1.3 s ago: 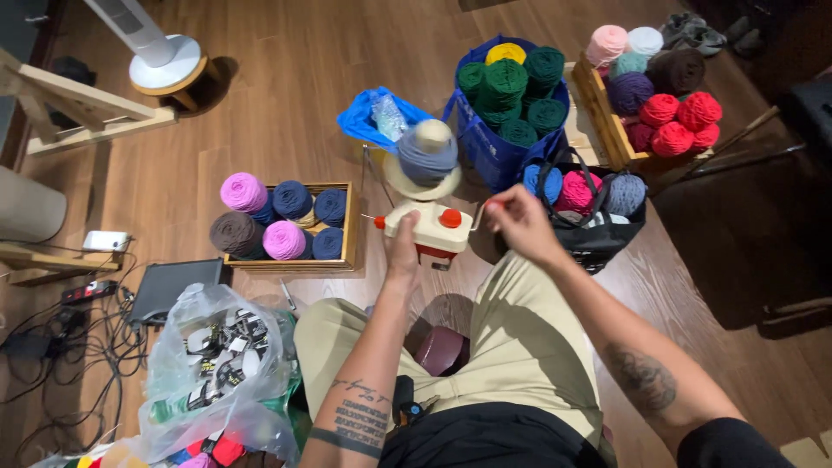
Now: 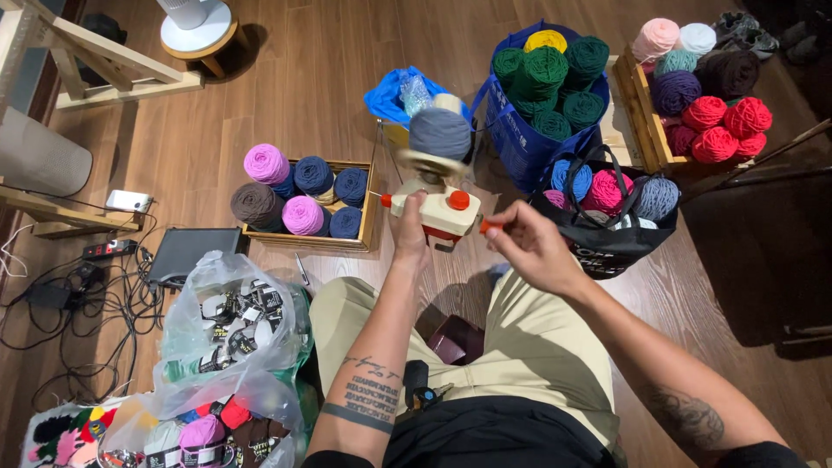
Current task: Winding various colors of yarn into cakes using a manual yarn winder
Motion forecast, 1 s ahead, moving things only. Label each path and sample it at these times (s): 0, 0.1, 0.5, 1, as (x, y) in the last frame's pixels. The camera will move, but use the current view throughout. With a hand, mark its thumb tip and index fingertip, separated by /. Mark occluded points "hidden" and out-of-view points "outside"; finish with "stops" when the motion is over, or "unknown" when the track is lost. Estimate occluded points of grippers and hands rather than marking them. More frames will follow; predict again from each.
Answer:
right hand: (491, 233)/(490, 221) (483, 252)/(485, 239) (514, 193)/(515, 183) (498, 212)/(499, 199)

